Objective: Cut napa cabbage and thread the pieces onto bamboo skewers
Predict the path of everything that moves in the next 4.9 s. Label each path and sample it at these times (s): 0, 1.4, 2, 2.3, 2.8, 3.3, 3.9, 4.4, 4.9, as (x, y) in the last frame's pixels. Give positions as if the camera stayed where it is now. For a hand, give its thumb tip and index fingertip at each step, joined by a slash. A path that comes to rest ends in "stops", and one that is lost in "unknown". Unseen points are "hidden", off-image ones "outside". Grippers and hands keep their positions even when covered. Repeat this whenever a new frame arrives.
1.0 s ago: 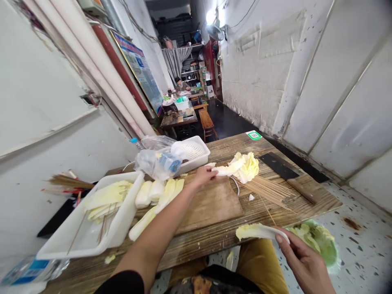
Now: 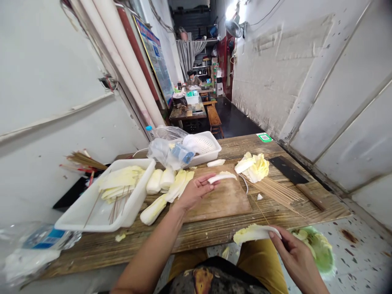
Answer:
broad napa cabbage leaf: (254, 234) (247, 240) (249, 246) (253, 250) (248, 254) (244, 202) (229, 180) stops
bamboo skewer: (264, 216) (244, 214) (242, 216) (245, 220) (250, 231) (246, 185) hidden hidden hidden
narrow napa cabbage leaf: (223, 176) (212, 217) (214, 217) (215, 220) (227, 234) (219, 215) (205, 207) (209, 196) (209, 195)
left hand: (215, 186)/(217, 176) (220, 199)/(221, 199) (221, 203)/(224, 202) (224, 209)/(227, 207) (235, 224)/(240, 223) (221, 197)/(222, 194) (215, 196)/(215, 200) (212, 203)/(211, 197) (209, 203)/(211, 202)
right hand: (270, 233)/(264, 229) (259, 228)/(254, 227) (261, 233)/(254, 232) (264, 235)/(257, 235) (263, 241)/(255, 240) (253, 195)/(250, 202) (255, 184)/(256, 181) (298, 181)/(298, 178) unknown

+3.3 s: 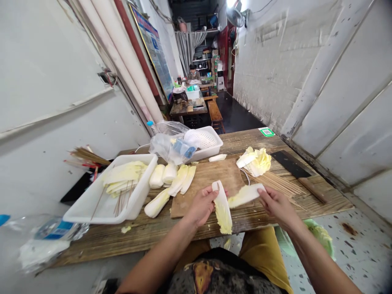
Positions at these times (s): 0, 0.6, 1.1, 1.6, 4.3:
broad napa cabbage leaf: (246, 195) (231, 174) stops
narrow napa cabbage leaf: (222, 207) (208, 202) (212, 191) (214, 189) (210, 193)
left hand: (223, 191)/(225, 188) (217, 190)/(217, 194) (214, 197)/(213, 191) (211, 197)/(214, 196) (211, 197)/(213, 197)
right hand: (256, 189)/(253, 196) (257, 179)/(258, 176) (300, 175)/(301, 173) unknown

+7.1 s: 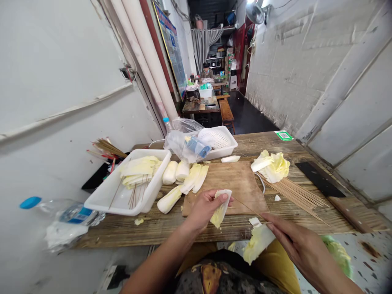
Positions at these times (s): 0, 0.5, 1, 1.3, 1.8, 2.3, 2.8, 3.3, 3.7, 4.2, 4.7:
broad napa cabbage leaf: (258, 243) (260, 249) (259, 251) (260, 253) (262, 266) (266, 267) (265, 265) (256, 257) (263, 215) (293, 222) (318, 222)
bamboo skewer: (250, 209) (253, 211) (252, 214) (255, 217) (260, 227) (262, 228) (261, 229) (253, 228) hidden hidden hidden
narrow napa cabbage leaf: (221, 207) (222, 210) (222, 211) (223, 213) (224, 223) (225, 229) (230, 234) (240, 246) (246, 206) (272, 208) (284, 214)
left hand: (229, 194)/(232, 198) (231, 197)/(234, 201) (231, 198)/(234, 202) (232, 200)/(235, 204) (236, 213)/(239, 212) (239, 218)/(242, 216) (245, 221)/(249, 221) (259, 229)/(265, 227) (251, 222)/(246, 194) (245, 198)/(245, 194) (256, 171)/(263, 173)
right hand: (272, 227)/(261, 215) (276, 232)/(262, 218) (276, 235)/(265, 221) (278, 237)/(265, 223) (282, 243)/(267, 231) (287, 249)/(269, 233) (281, 244)/(265, 234) (266, 234)/(255, 219) (281, 207)/(273, 198) (298, 237)/(294, 222) (310, 241)/(306, 230)

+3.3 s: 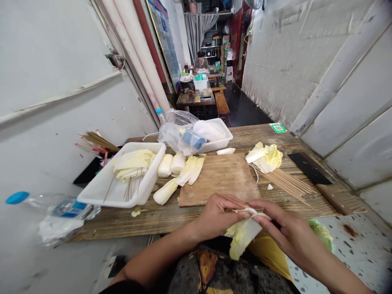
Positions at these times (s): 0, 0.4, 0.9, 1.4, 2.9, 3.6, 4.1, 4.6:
broad napa cabbage leaf: (246, 234) (253, 198) (273, 205) (281, 210) (257, 230) (261, 233) (263, 238) (267, 243)
bamboo skewer: (246, 212) hidden hidden hidden (250, 197) (254, 201) (256, 202) (259, 207)
narrow napa cabbage leaf: (234, 229) (240, 194) (265, 195) (276, 201) (248, 219) (251, 221) (253, 226) (255, 231)
curved pale napa cabbage leaf: (255, 154) (255, 154) (255, 154) (262, 153) (220, 200) (224, 203) (228, 205) (230, 211)
left hand: (251, 213)/(257, 211) (245, 208)/(241, 183) (240, 187)/(240, 184) (251, 162)/(258, 163) (228, 185)/(229, 184) (235, 187)/(234, 188) (234, 192)/(236, 188) (237, 199)/(239, 195)
right hand: (258, 218)/(248, 205) (273, 193)/(266, 185) (287, 219)/(285, 207) (298, 223)/(295, 213) (271, 217)/(258, 207) (274, 220)/(261, 209) (277, 222)/(266, 220) (280, 226)/(267, 225)

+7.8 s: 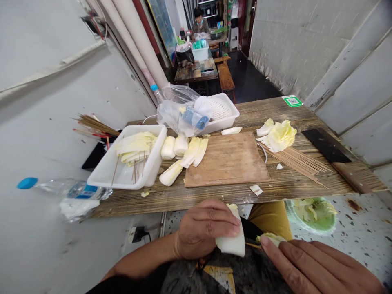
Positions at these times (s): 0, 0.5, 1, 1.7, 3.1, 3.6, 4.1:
broad napa cabbage leaf: hidden (275, 242) (273, 241) (268, 239) (272, 233) (272, 244) (272, 254)
bamboo skewer: (252, 245) (253, 245) (253, 245) (253, 246) (257, 233) (257, 245) (255, 255)
curved pale napa cabbage leaf: (232, 238) (234, 238) (235, 240) (238, 242) (233, 232) (232, 236) (241, 251)
left hand: (232, 239)/(245, 236) (234, 240)/(245, 238) (236, 240)/(245, 240) (237, 237)/(248, 239) (234, 232)/(242, 230) (238, 240)/(245, 237) (247, 255)/(248, 251)

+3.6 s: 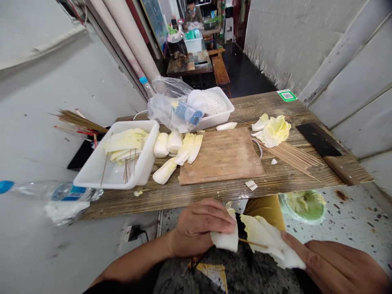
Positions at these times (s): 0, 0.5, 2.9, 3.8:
broad napa cabbage leaf: (267, 241) (267, 251) hidden (267, 196)
bamboo skewer: (252, 243) (250, 252) hidden hidden
narrow napa cabbage leaf: (252, 229) (252, 232) hidden (260, 188)
curved pale napa cabbage leaf: (227, 235) (235, 250) hidden (251, 180)
small napa cabbage leaf: (260, 123) (260, 123) (307, 117) (231, 173)
left hand: (233, 239)/(240, 235) (242, 254)/(243, 249) (285, 133)/(286, 136) (241, 158)/(242, 158)

